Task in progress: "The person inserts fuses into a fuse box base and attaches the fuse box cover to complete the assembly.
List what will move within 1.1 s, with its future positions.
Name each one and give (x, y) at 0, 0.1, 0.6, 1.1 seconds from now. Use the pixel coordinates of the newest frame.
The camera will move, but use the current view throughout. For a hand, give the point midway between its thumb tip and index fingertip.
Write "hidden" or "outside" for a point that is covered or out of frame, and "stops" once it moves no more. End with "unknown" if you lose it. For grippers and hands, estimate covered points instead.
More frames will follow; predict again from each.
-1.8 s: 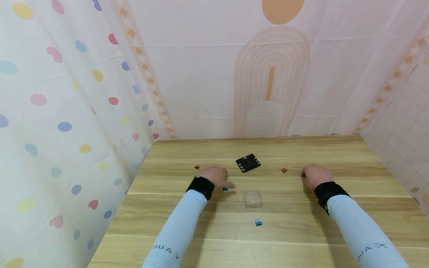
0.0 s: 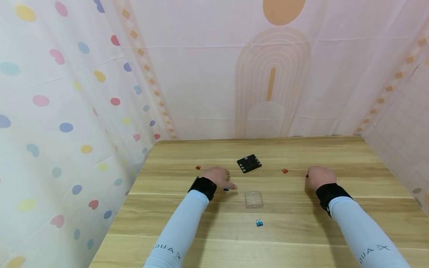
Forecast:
right hand: (299, 180) (299, 180) (297, 178) (291, 176)

